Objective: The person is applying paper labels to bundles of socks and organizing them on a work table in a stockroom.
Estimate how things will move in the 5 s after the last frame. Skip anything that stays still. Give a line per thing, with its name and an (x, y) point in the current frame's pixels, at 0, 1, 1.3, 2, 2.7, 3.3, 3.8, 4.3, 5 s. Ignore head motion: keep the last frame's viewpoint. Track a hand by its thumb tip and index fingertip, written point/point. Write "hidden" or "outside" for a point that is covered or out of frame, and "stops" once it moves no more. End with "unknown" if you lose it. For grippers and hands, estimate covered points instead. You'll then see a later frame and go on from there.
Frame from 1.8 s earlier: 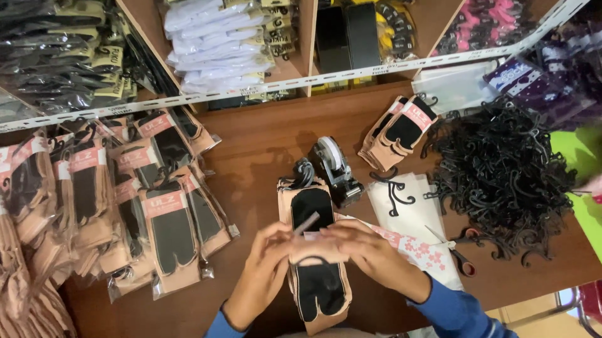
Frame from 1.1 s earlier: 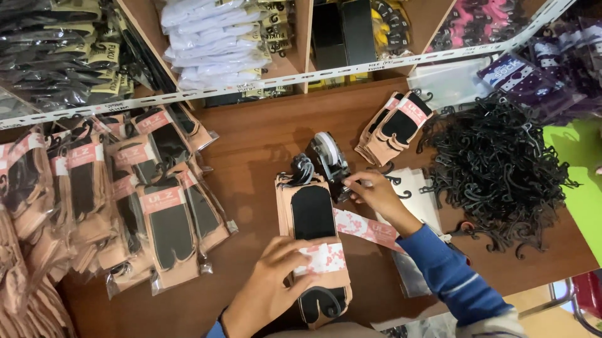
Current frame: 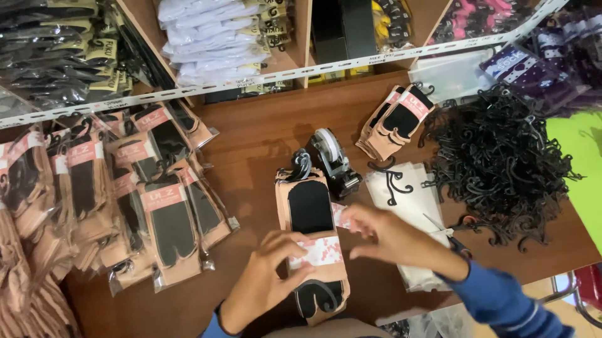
beige and black toe socks: (320, 277) (407, 119) stops
beige and black toe socks: (309, 208) (309, 208) (309, 208) (309, 208) (309, 208) (309, 208) (314, 243) (317, 269) (319, 271)
pink floral paper label: (317, 252) (427, 105) stops
pink floral paper label: (344, 217) (381, 228) (381, 229) (321, 249) (324, 279) (308, 208) (309, 207) (316, 248) (317, 250)
left hand: (312, 268)/(306, 259) (345, 232)/(338, 187) (340, 251)/(331, 189) (325, 257)/(324, 259) (308, 273)/(308, 272) (278, 215)/(279, 205) (290, 211)/(281, 185) (292, 261)/(310, 248) (318, 264)/(304, 263)
right hand: (350, 255)/(343, 227) (373, 236)/(376, 219) (381, 230)/(378, 223) (327, 258)/(334, 254) (365, 271)/(344, 254) (343, 211)/(334, 200) (328, 211)/(325, 183) (346, 251)/(333, 252) (355, 195)/(354, 197)

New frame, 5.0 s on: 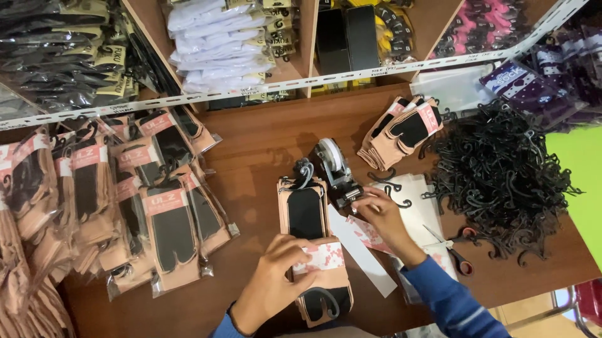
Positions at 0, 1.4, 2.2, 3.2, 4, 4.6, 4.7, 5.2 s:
beige and black toe socks: (322, 278) (413, 126) (401, 124) stops
beige and black toe socks: (305, 214) (305, 214) (305, 214) (308, 248) (312, 263) stops
pink floral paper label: (320, 257) (440, 108) (427, 120) stops
pink floral paper label: (361, 252) (361, 252) (319, 271) (302, 211) (308, 239) (312, 250) (312, 249) (309, 245)
left hand: (319, 271)/(305, 269) (245, 241)/(250, 227) (324, 277)/(315, 228) (287, 212)/(280, 204) (284, 251)/(298, 237) (310, 263)/(293, 262) (310, 263)/(294, 261) (307, 262)/(290, 264)
right hand: (357, 203)/(356, 205) (441, 175)/(447, 161) (335, 284)/(328, 268) (317, 213)/(323, 194) (334, 248)/(321, 242) (361, 183)/(356, 180) (353, 184)/(349, 186) (355, 202)/(356, 206)

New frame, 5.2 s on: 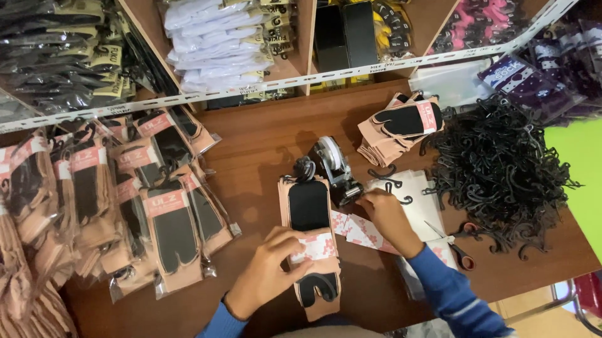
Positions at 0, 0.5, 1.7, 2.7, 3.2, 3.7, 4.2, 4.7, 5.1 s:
beige and black toe socks: (314, 267) (310, 266) (406, 136) stops
beige and black toe socks: (309, 205) (309, 205) (309, 205) (309, 205) (309, 205) (309, 205) (311, 262) (312, 262) (313, 284)
pink floral paper label: (314, 247) (309, 247) (432, 123) stops
pink floral paper label: (378, 238) (378, 238) (389, 242) (377, 253) (316, 301) (304, 213) (308, 226) (310, 237) (312, 261)
left hand: (312, 263)/(294, 265) (308, 262)/(294, 260) (333, 237)/(312, 183) (342, 268)/(325, 216) (300, 288)/(297, 288) (259, 223)/(254, 209) (292, 229)/(285, 227) (289, 248)/(291, 241) (287, 272)/(307, 263)
right hand: (357, 202)/(358, 206) (326, 245)/(339, 229) (390, 254)/(390, 232) (377, 240)/(380, 236) (368, 257)/(362, 223) (344, 220)/(339, 190) (330, 231)/(328, 226) (331, 247)/(327, 236) (338, 272)/(321, 268)

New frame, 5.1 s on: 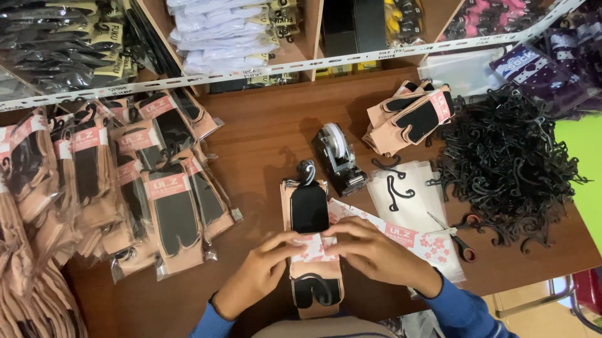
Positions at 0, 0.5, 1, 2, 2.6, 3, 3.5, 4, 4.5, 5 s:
beige and black toe socks: (314, 270) (316, 271) (315, 272) (315, 259) (399, 121) stops
beige and black toe socks: (308, 208) (308, 208) (308, 208) (308, 208) (308, 208) (308, 208) (308, 208) (310, 244) (313, 247) (313, 261)
pink floral paper label: (313, 248) (315, 251) (315, 253) (312, 239) (423, 99) stops
pink floral paper label: (400, 235) (400, 235) (400, 235) (400, 235) (373, 226) (369, 219) (308, 201) (307, 208) (310, 222) (313, 240)
left hand: (287, 259)/(308, 249) (312, 267)/(307, 257) (312, 266)/(306, 258) (292, 241)/(294, 232) (270, 229)/(274, 216) (315, 267)/(307, 218) (269, 208)/(261, 198) (290, 211)/(284, 200) (288, 237)/(294, 230) (298, 249)/(301, 250)
right hand: (339, 259)/(322, 255) (348, 232)/(342, 213) (356, 190)/(355, 193) (336, 248)/(326, 239) (368, 239)/(373, 222) (365, 244)/(366, 242) (346, 209)/(341, 189) (325, 214)/(328, 197) (331, 236)/(329, 232) (372, 174)/(363, 170)

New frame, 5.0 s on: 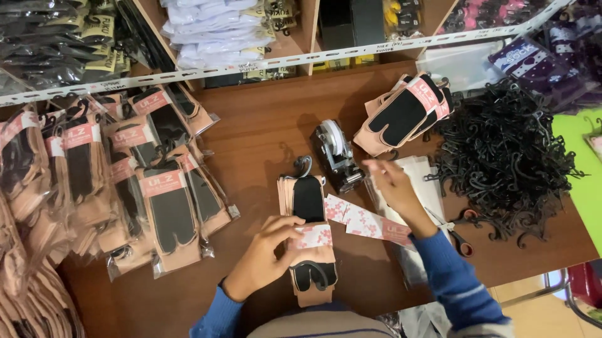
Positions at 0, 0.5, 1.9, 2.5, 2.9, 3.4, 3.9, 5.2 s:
beige and black toe socks: (311, 257) (314, 259) (409, 111) stops
beige and black toe socks: (307, 199) (307, 199) (307, 199) (307, 199) (307, 199) (307, 199) (308, 245) (308, 260)
pink floral paper label: (311, 237) (313, 239) (441, 94) (433, 91) stops
pink floral paper label: (393, 231) (393, 231) (393, 231) (395, 227) (380, 227) (307, 208) (307, 211) (308, 245)
left hand: (296, 245)/(300, 246) (314, 252)/(302, 249) (274, 212)/(279, 205) (341, 232)/(327, 186) (341, 266)/(327, 207) (267, 214)/(264, 205) (292, 217)/(285, 210) (310, 261)/(298, 253)
right hand: (370, 170)/(362, 165) (358, 193)/(356, 190) (459, 148)/(469, 128) (397, 231)/(392, 221) (388, 235)/(389, 233) (344, 216)/(341, 199) (325, 221)/(327, 205) (349, 173)/(346, 174)

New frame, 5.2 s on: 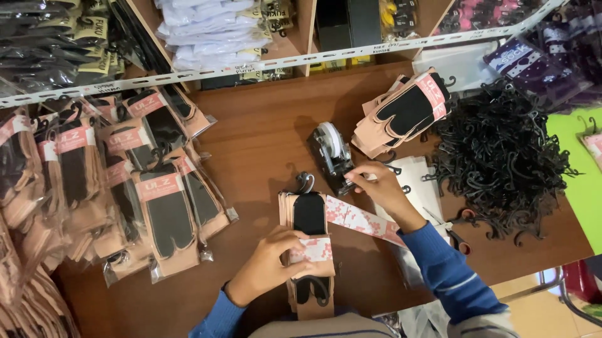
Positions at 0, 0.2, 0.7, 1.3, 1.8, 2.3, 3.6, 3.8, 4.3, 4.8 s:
beige and black toe socks: (310, 266) (309, 265) (311, 269) (319, 257) (421, 113) stops
pink floral paper label: (310, 250) (310, 251) (312, 253) (320, 242) (458, 98) stops
pink floral paper label: (389, 231) (389, 231) (389, 231) (389, 231) (389, 231) (402, 230) (310, 250) (317, 254) (326, 265) (322, 267)
left hand: (312, 265)/(299, 257) (312, 264)/(304, 254) (316, 264)/(304, 256) (275, 222)/(288, 220) (267, 215)/(273, 209) (343, 242)/(333, 196) (324, 255)/(321, 242) (325, 262)/(321, 251) (324, 272)/(313, 253) (316, 279)/(317, 253)
right hand: (349, 175)/(346, 175) (354, 190)/(354, 190) (328, 235)/(325, 232) (336, 237)/(328, 230) (418, 184)/(418, 167) (390, 233)/(387, 218) (322, 248)/(315, 239) (324, 265)/(317, 245) (329, 282)/(323, 264) (341, 275)/(334, 259)

